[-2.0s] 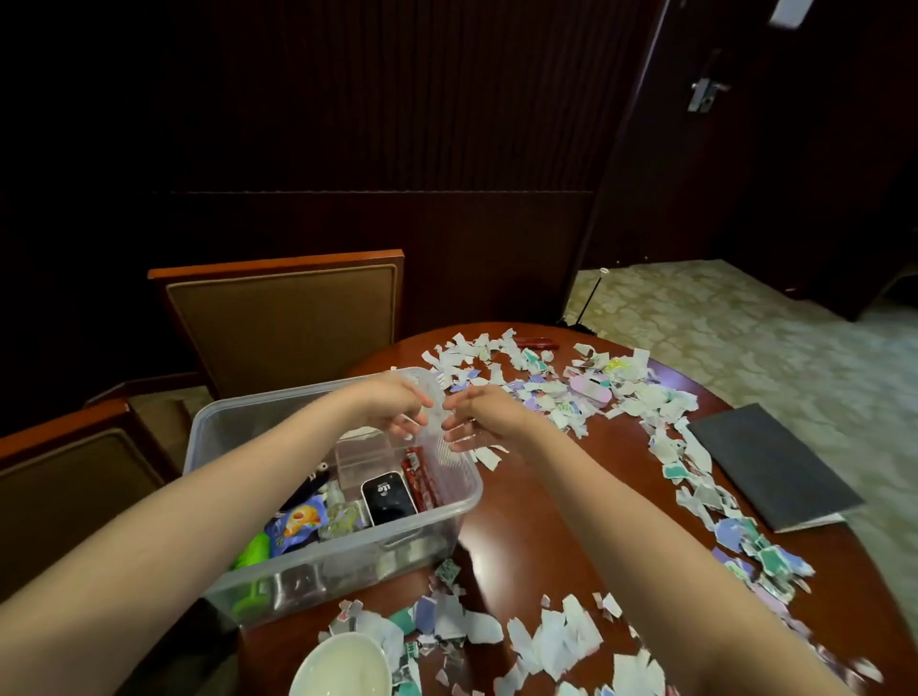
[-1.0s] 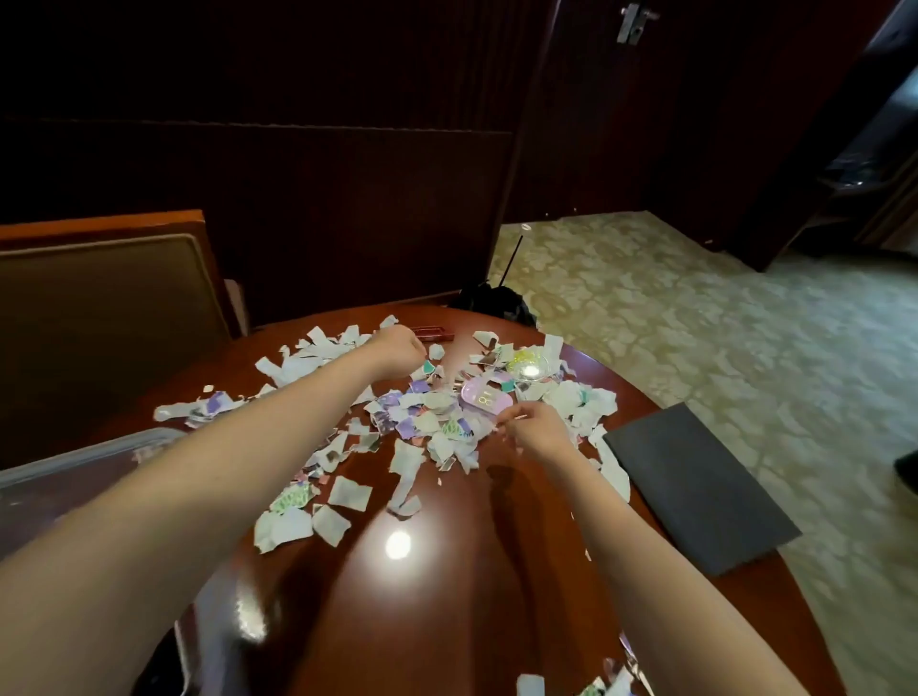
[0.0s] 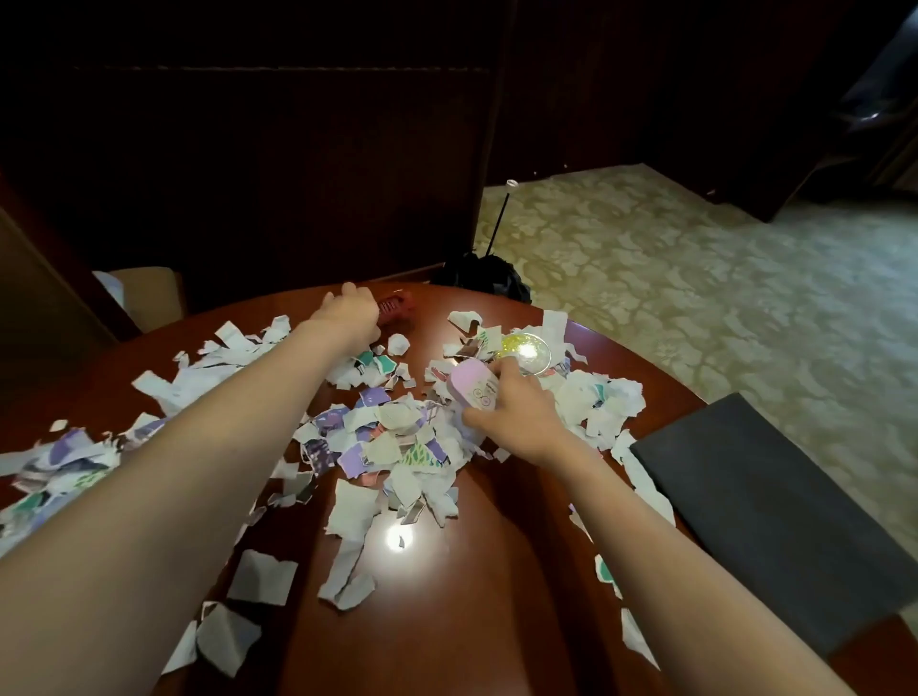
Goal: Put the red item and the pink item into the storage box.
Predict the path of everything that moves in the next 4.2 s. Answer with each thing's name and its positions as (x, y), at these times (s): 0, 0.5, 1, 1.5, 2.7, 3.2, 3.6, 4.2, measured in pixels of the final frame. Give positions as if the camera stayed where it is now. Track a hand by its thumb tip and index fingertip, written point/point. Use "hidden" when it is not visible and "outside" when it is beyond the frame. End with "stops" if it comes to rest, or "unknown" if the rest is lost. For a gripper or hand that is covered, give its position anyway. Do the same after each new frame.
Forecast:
red stapler: (389, 307) (313, 264) outside hidden outside outside outside outside
pink oval case: (476, 385) (479, 406) (207, 543) outside outside outside outside outside
left hand: (373, 325)/(359, 291) (309, 310)/(287, 254) outside unknown
right hand: (459, 407)/(483, 368) (442, 449)/(488, 399) (123, 661)/(248, 495) outside outside outside outside outside

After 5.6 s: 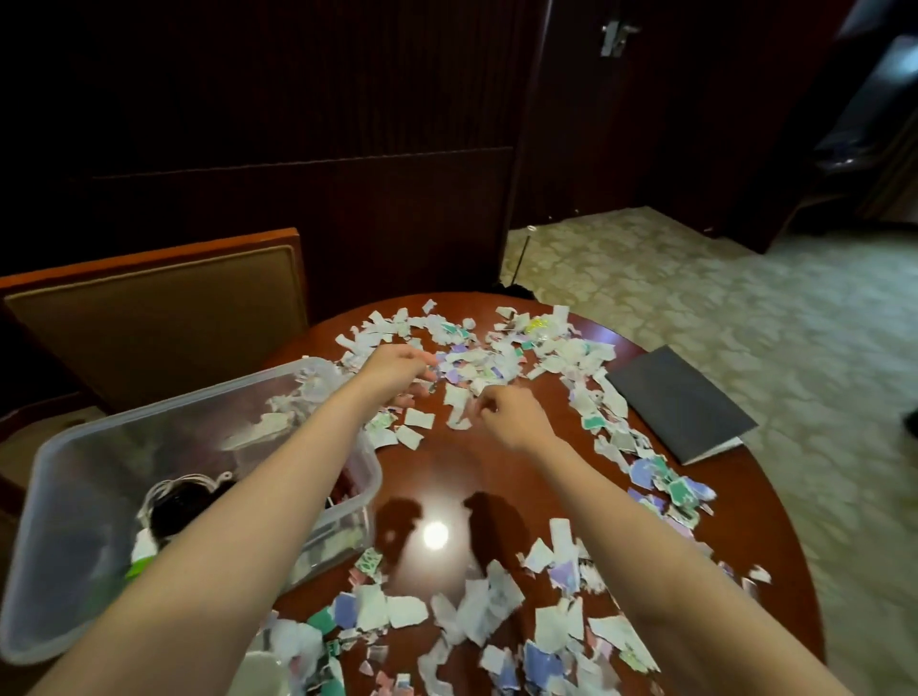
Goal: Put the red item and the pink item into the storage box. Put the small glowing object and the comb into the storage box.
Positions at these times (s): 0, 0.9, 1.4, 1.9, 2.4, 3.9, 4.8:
clear round case with shiny yellow contents: (541, 327) (541, 327) (536, 327) (554, 320) (542, 367) (506, 360) (250, 470)
white comb: hidden (567, 385) (567, 385) (567, 385) (570, 384) (592, 353) (314, 382)
left hand: (421, 362)/(437, 360) (534, 319)/(540, 319) (518, 335)/(523, 326) (523, 324)/(524, 316) (546, 367)/(527, 355) (501, 354)/(482, 336) (235, 483)/(244, 469)
right hand: (487, 408)/(473, 412) (584, 332)/(572, 329) (533, 328)/(552, 313) (559, 321)/(569, 320) (582, 375)/(577, 384) (595, 372)/(597, 364) (319, 394)/(313, 401)

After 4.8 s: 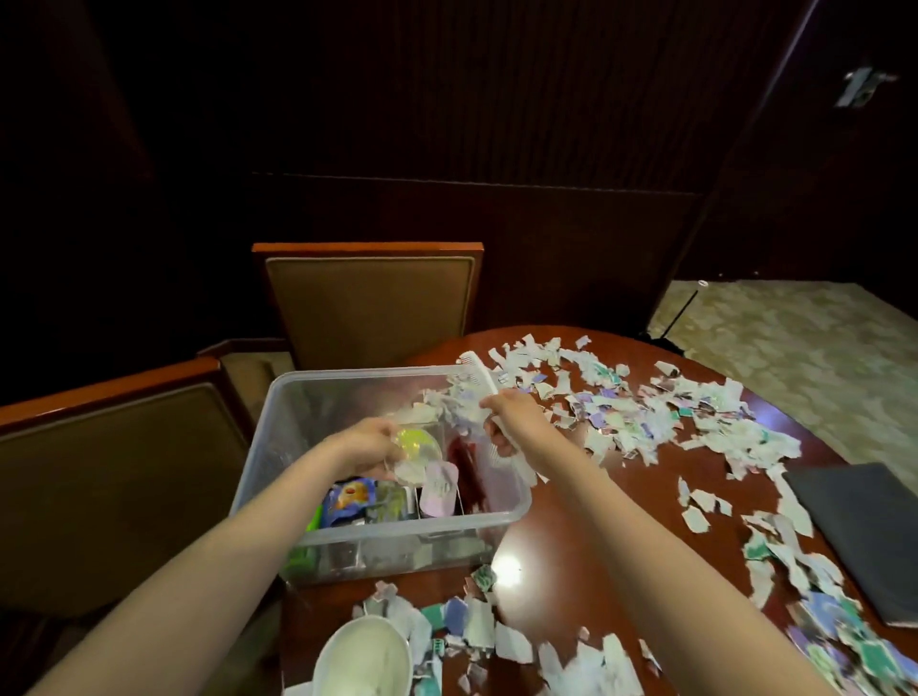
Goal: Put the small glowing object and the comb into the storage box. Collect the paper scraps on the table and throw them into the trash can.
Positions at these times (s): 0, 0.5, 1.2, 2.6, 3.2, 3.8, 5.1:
clear round case with shiny yellow contents: (415, 452) (400, 494) (391, 511) stops
white comb: (488, 390) (457, 426) (472, 437) (463, 466) (455, 494) stops
bunch of torn paper scraps: (846, 653) (846, 653) (846, 653) (846, 653) (846, 653) (846, 653) outside
left hand: (398, 459)/(407, 449) (390, 485)/(401, 480) (377, 499)/(388, 478) (392, 479)/(400, 484) (398, 449)/(422, 446) (499, 484)/(526, 483) outside
right hand: (489, 403)/(484, 408) (460, 428)/(454, 429) (463, 449)/(456, 453) (470, 495)/(467, 496) (481, 455)/(462, 464) (580, 525)/(558, 518) outside

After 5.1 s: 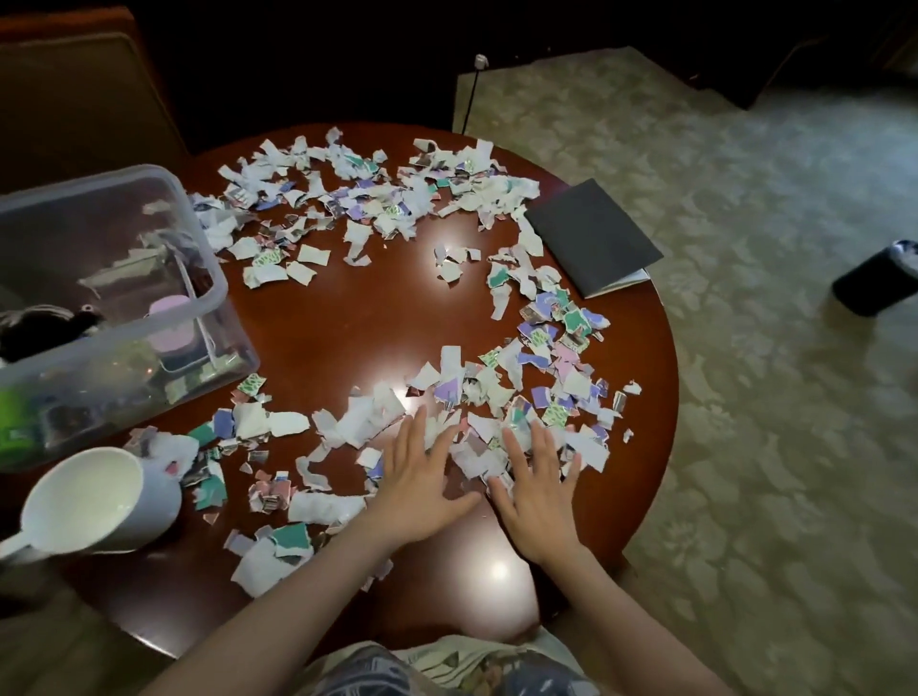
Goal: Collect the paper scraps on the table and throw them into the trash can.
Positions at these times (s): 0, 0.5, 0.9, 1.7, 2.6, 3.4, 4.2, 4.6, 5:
bunch of torn paper scraps: (516, 409) (508, 403) (490, 399) (488, 385) (481, 312) (474, 293) (472, 274) (480, 265) (477, 253)
left hand: (482, 485)/(458, 413) (535, 476)/(482, 393) (531, 440)/(478, 370) (570, 375)/(526, 349) (526, 349)/(514, 335) (527, 316)/(523, 348) (523, 307)/(506, 297) (555, 292)/(536, 279) (576, 291)/(535, 287)
right hand: (490, 463)/(505, 426) (539, 445)/(566, 383) (523, 419)/(527, 378) (580, 363)/(593, 322) (545, 335)/(534, 319) (573, 306)/(555, 300) (547, 311)/(539, 322) (550, 303)/(546, 318) unknown

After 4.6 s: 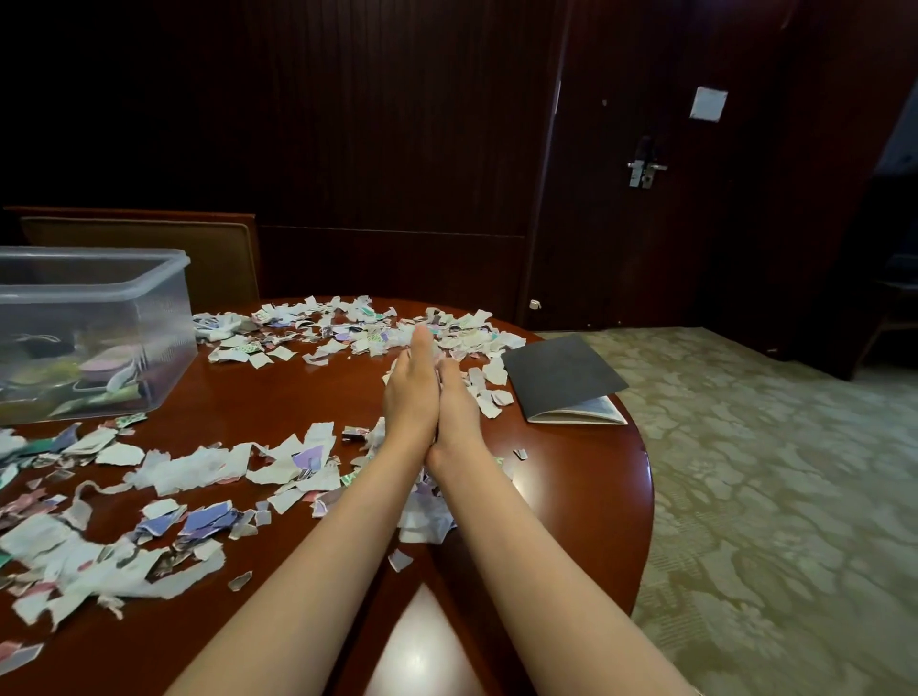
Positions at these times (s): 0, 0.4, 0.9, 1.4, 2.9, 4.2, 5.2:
bunch of torn paper scraps: (433, 385) (437, 377) (438, 375) (445, 358) (672, 419) outside outside
left hand: (418, 324)/(429, 341) (448, 334)/(437, 359) (405, 350)/(434, 366) (413, 355)/(461, 353) (689, 405)/(706, 416) outside (680, 636)/(695, 647)

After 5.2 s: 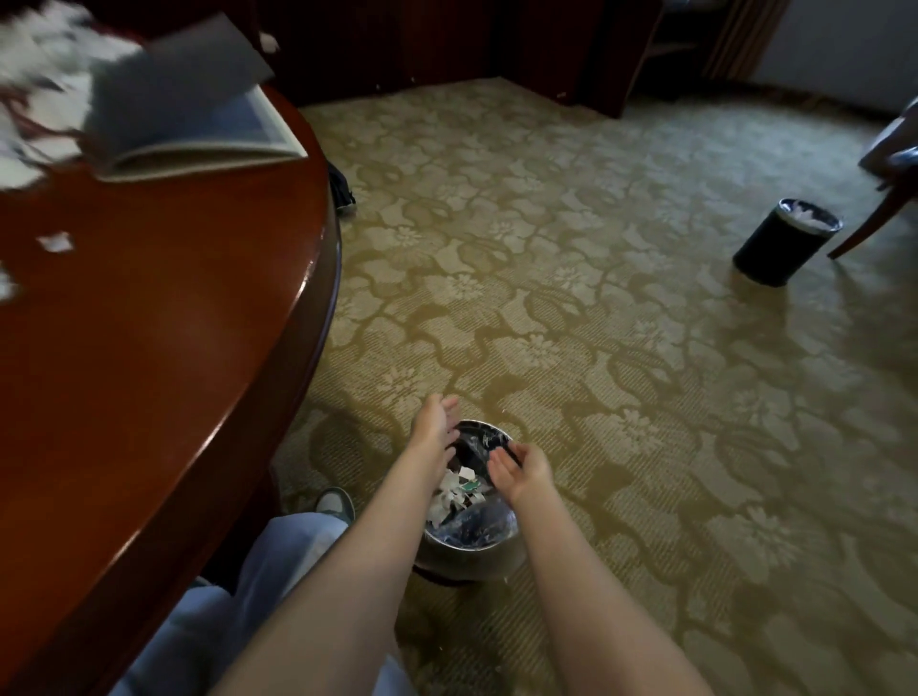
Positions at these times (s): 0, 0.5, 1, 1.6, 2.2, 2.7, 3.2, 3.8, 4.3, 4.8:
left hand: (438, 400)/(458, 400) (470, 233)/(519, 242) outside/(268, 15) outside outside outside outside outside outside outside
right hand: (512, 449)/(502, 447) (526, 330)/(508, 308) (360, 173)/(325, 139) outside outside outside outside outside/(38, 138) outside/(52, 139) outside

